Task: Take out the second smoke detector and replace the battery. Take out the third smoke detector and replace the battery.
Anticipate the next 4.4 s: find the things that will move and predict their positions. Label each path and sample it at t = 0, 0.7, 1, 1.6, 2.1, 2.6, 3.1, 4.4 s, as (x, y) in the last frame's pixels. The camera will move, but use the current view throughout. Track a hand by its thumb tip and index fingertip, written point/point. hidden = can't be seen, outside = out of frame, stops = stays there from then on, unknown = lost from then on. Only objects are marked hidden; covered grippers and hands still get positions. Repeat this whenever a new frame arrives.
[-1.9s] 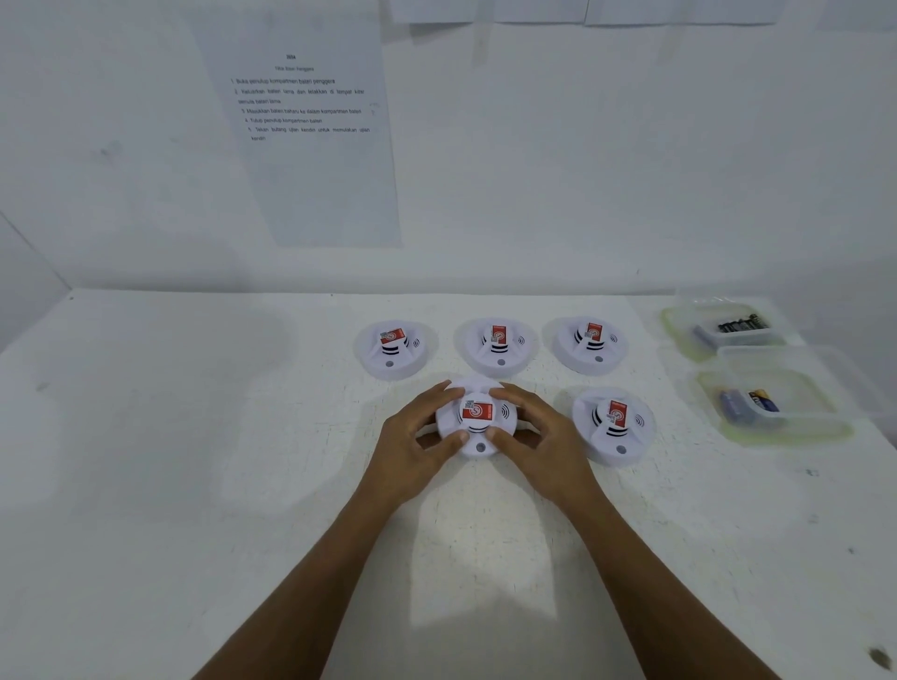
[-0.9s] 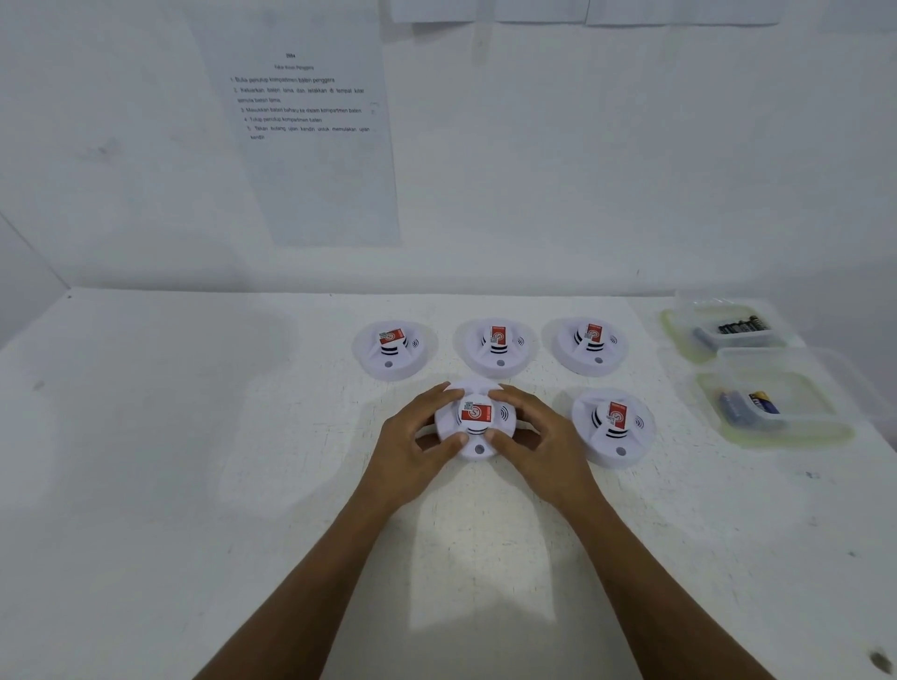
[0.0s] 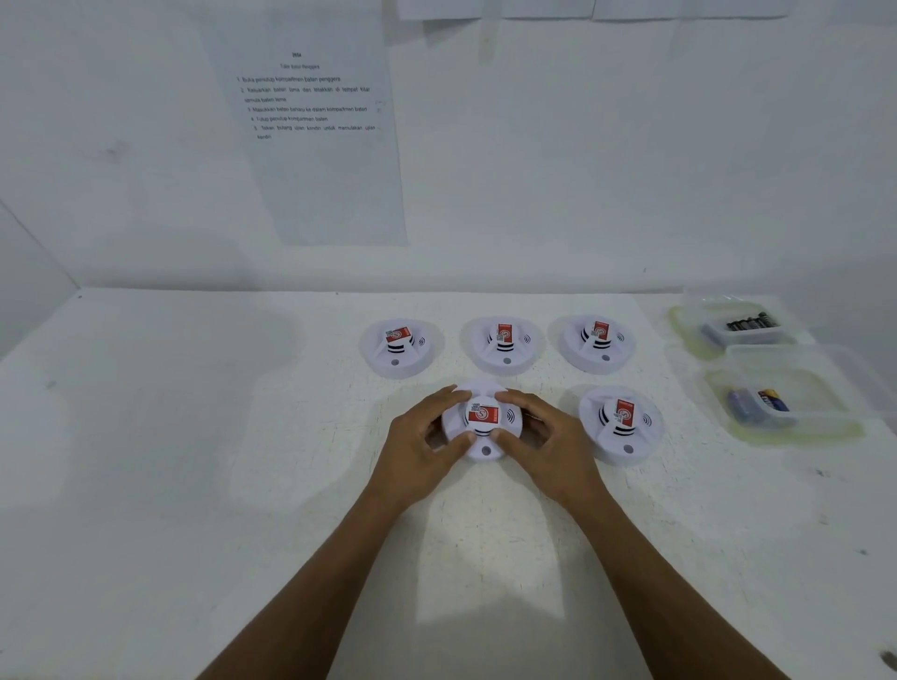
white round smoke detector: (398, 346) (398, 346) (400, 343) (438, 322) (486, 329) (479, 338) (432, 338) (334, 350)
white oval mounting plate: hidden hidden hidden (442, 331) (489, 331) (482, 339) (442, 335) (422, 331)
left hand: (473, 433)/(466, 390) (429, 385)/(409, 345) (409, 374)/(394, 329) (442, 352)/(416, 296) (489, 386)/(478, 297) (481, 395)/(480, 307) (446, 390)/(433, 301) (343, 401)/(341, 320)
right hand: (494, 433)/(498, 396) (488, 403)/(484, 377) (458, 363)/(451, 343) (474, 333)/(473, 302) (523, 345)/(526, 314) (510, 346)/(515, 314) (419, 352)/(443, 304) (427, 321)/(420, 298)

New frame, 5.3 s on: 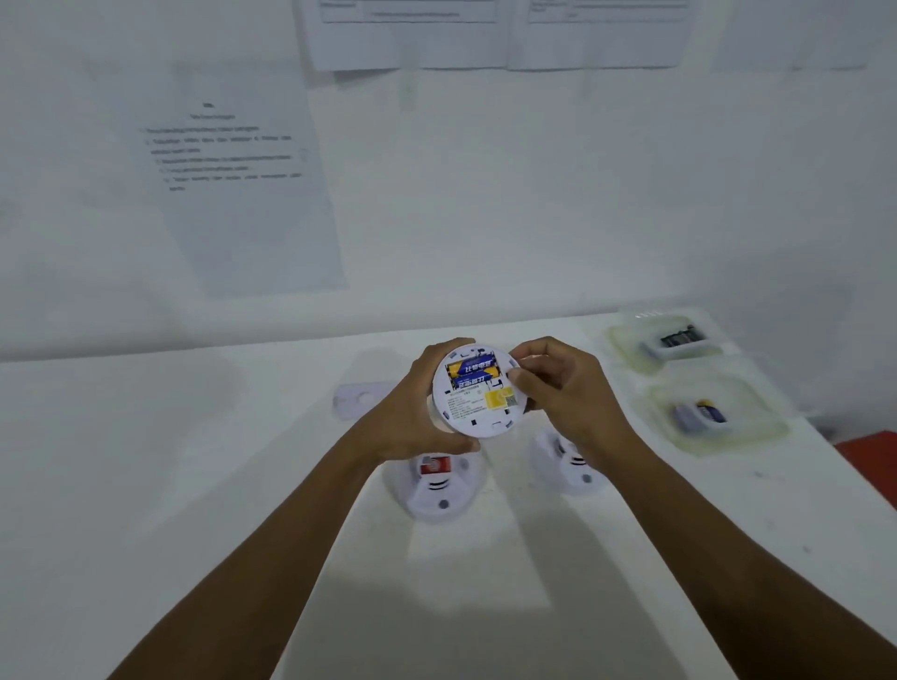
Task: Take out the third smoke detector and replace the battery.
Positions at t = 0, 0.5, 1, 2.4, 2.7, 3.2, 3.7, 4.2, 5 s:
white round smoke detector: (478, 391) (628, 396) (658, 395) (662, 389) (653, 390) (701, 382) (691, 378) (705, 377) (716, 376)
blue and yellow AA battery: (472, 363) (624, 368) (659, 367) (677, 361) (697, 358) (753, 346) (730, 410) stops
blue and yellow AA battery: (475, 376) (621, 381) (654, 380) (670, 375) (666, 372) (693, 370) (684, 367) (697, 365) (696, 365)
left hand: (479, 446)/(471, 350) (647, 452)/(617, 352) (696, 443)/(648, 356) (685, 436)/(659, 333) (690, 422)/(637, 347) (724, 432)/(694, 340) (711, 428)/(681, 340) (731, 420)/(693, 338) (749, 407)/(706, 335)
right hand: (512, 371)/(512, 366) (665, 376)/(668, 367) (674, 382)/(679, 367) (652, 366)/(677, 341) (678, 365)/(676, 335) (749, 347)/(741, 332) (725, 399)/(719, 390) (741, 367)/(734, 362) (724, 372)/(716, 358)

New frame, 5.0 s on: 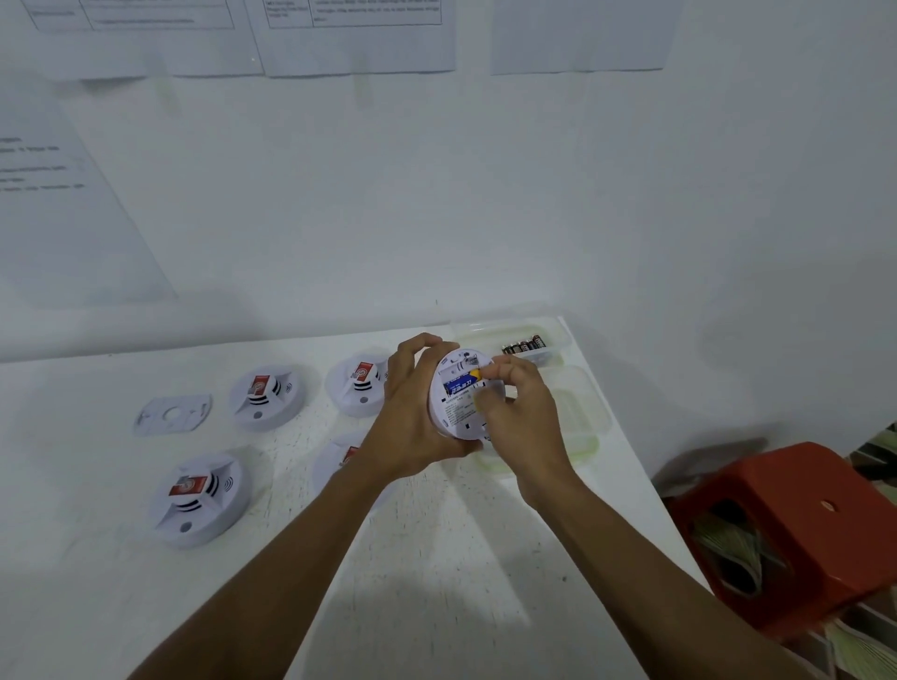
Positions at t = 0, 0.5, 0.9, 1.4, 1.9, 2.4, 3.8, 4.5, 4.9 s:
white round smoke detector: (465, 394) (460, 386) (466, 386) (453, 381) (460, 375) (435, 354) (455, 367) (456, 370) (443, 354)
blue and yellow AA battery: (461, 381) (460, 373) (466, 366) (532, 408) (538, 426) stops
black AA battery: hidden hidden hidden hidden hidden (483, 356) (453, 356) (453, 359) (440, 344)
left hand: (493, 427)/(462, 350) (488, 417)/(458, 336) (488, 410)/(462, 341) (471, 432)/(445, 340) (476, 427)/(453, 333) (452, 402)/(425, 321) (478, 410)/(452, 324) (473, 419)/(455, 330) (457, 404)/(441, 318)
right hand: (487, 389)/(478, 374) (476, 372)/(484, 365) (473, 360)/(486, 357) (526, 399)/(532, 390) (523, 394)/(528, 387) (484, 355)/(485, 344) (473, 343)/(477, 342) (477, 358)/(474, 345) (508, 340)/(506, 334)

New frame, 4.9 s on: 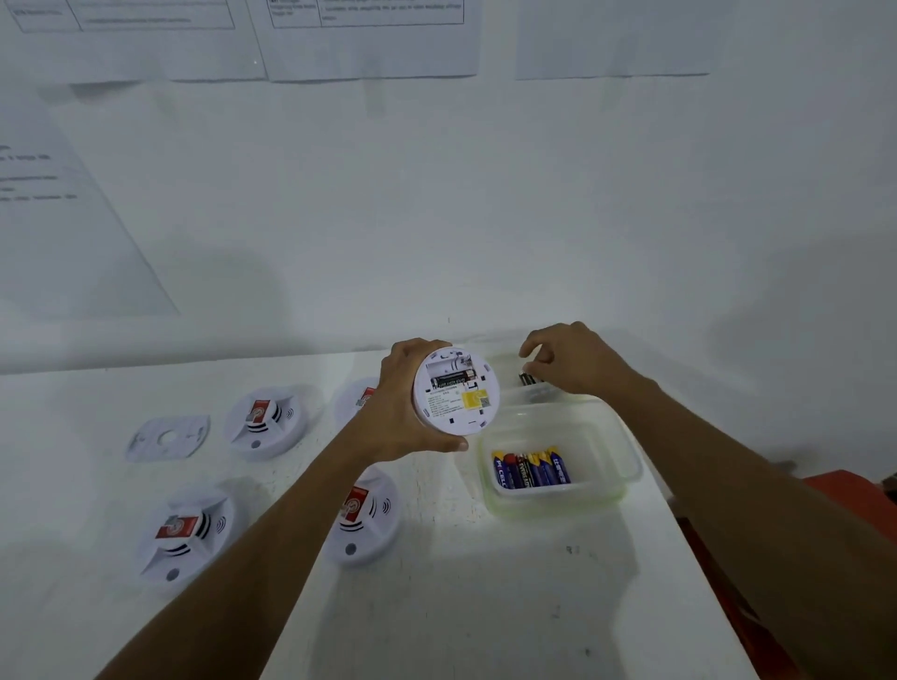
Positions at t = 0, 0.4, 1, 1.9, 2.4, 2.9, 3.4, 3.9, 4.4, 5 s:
white round smoke detector: (455, 390) (453, 377) (440, 381) (403, 427) (387, 438) (278, 438) (101, 470) outside outside (105, 435)
white oval mounting plate: (168, 437) (168, 437) (168, 437) (168, 437) (168, 437) (168, 437) (166, 438) (164, 439) (141, 415) (146, 426)
black AA battery: (453, 379) (449, 366) (437, 369) (397, 417) (376, 427) (277, 424) (101, 453) outside outside hidden
black AA battery: (528, 379) (515, 381) (495, 355) (402, 398) (389, 407) (275, 410) (103, 438) outside outside hidden
left hand: (470, 446)/(454, 349) (467, 429)/(451, 338) (457, 432)/(438, 341) (426, 481)/(407, 378) (410, 494)/(390, 384) (280, 502)/(285, 387) (96, 537)/(110, 418) outside (12, 515)/(5, 407) (117, 490)/(119, 386)
right hand: (527, 368)/(524, 360) (509, 379)/(504, 360) (491, 347)/(485, 327) (379, 403)/(400, 374) (364, 413)/(397, 395) (293, 413)/(296, 398) (158, 430)/(147, 436) (138, 467)/(145, 423) (128, 394)/(134, 372) (145, 422)/(137, 409)

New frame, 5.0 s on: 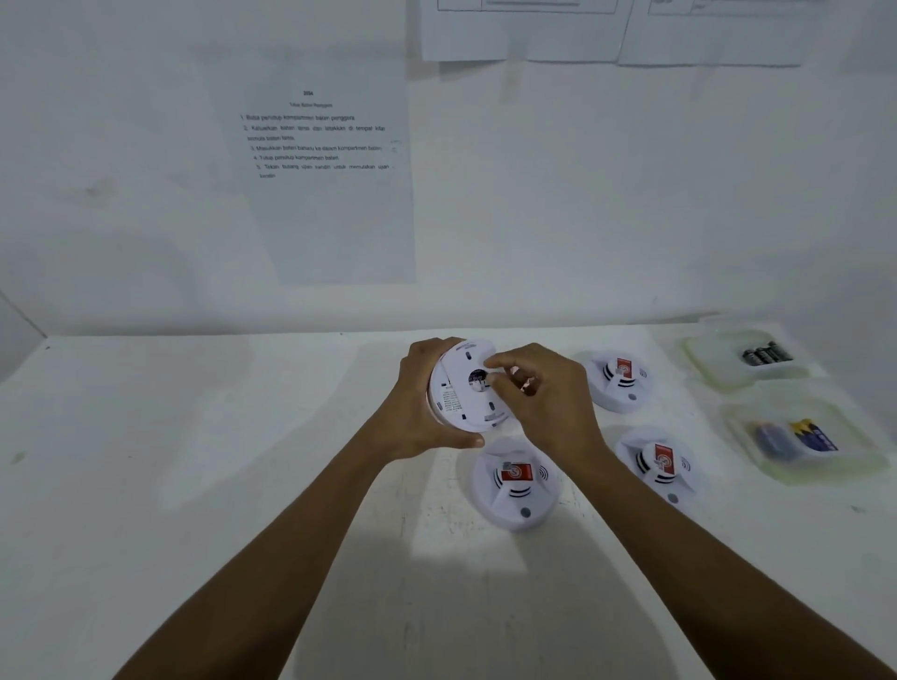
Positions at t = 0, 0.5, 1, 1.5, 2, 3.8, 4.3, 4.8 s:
white round smoke detector: (467, 386) (474, 381) (463, 388) (459, 385) (464, 378) (467, 389) (468, 377) (473, 363)
left hand: (492, 434)/(467, 342) (500, 420)/(471, 348) (491, 433)/(465, 348) (482, 430)/(461, 340) (485, 423)/(460, 332) (495, 436)/(466, 342) (501, 422)/(465, 336) (460, 357)/(449, 348)
right hand: (495, 376)/(488, 364) (459, 393)/(481, 354) (452, 379)/(476, 351) (449, 371)/(480, 350) (450, 371)/(467, 352) (462, 357)/(494, 361) (451, 367)/(474, 347) (505, 360)/(499, 341)

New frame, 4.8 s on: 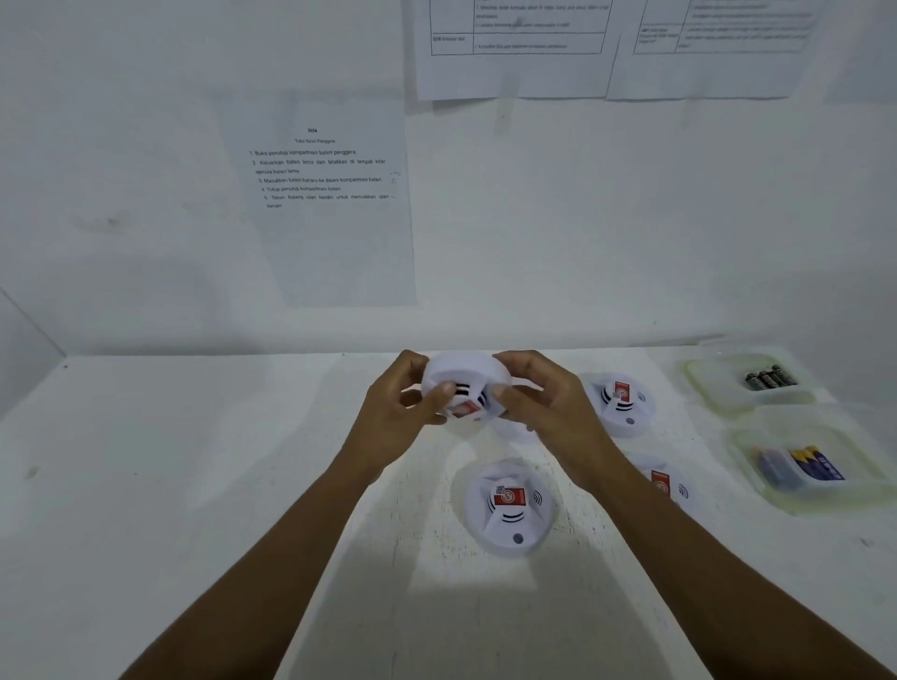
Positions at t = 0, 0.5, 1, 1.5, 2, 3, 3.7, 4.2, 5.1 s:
white round smoke detector: (465, 387) (466, 383) (457, 392) (454, 395) (455, 394) (447, 390) (448, 391) (443, 390) (437, 390)
left hand: (452, 381)/(442, 372) (464, 414)/(441, 342) (445, 406)/(438, 362) (442, 409)/(434, 363) (444, 407)/(437, 362) (433, 400)/(428, 358) (432, 401)/(426, 360) stops
right hand: (496, 385)/(491, 366) (492, 389)/(494, 349) (460, 420)/(476, 369) (455, 421)/(473, 373) (457, 419)/(475, 370) (466, 402)/(469, 366) (464, 402)/(469, 368) (456, 406)/(464, 365) (448, 410)/(458, 366)

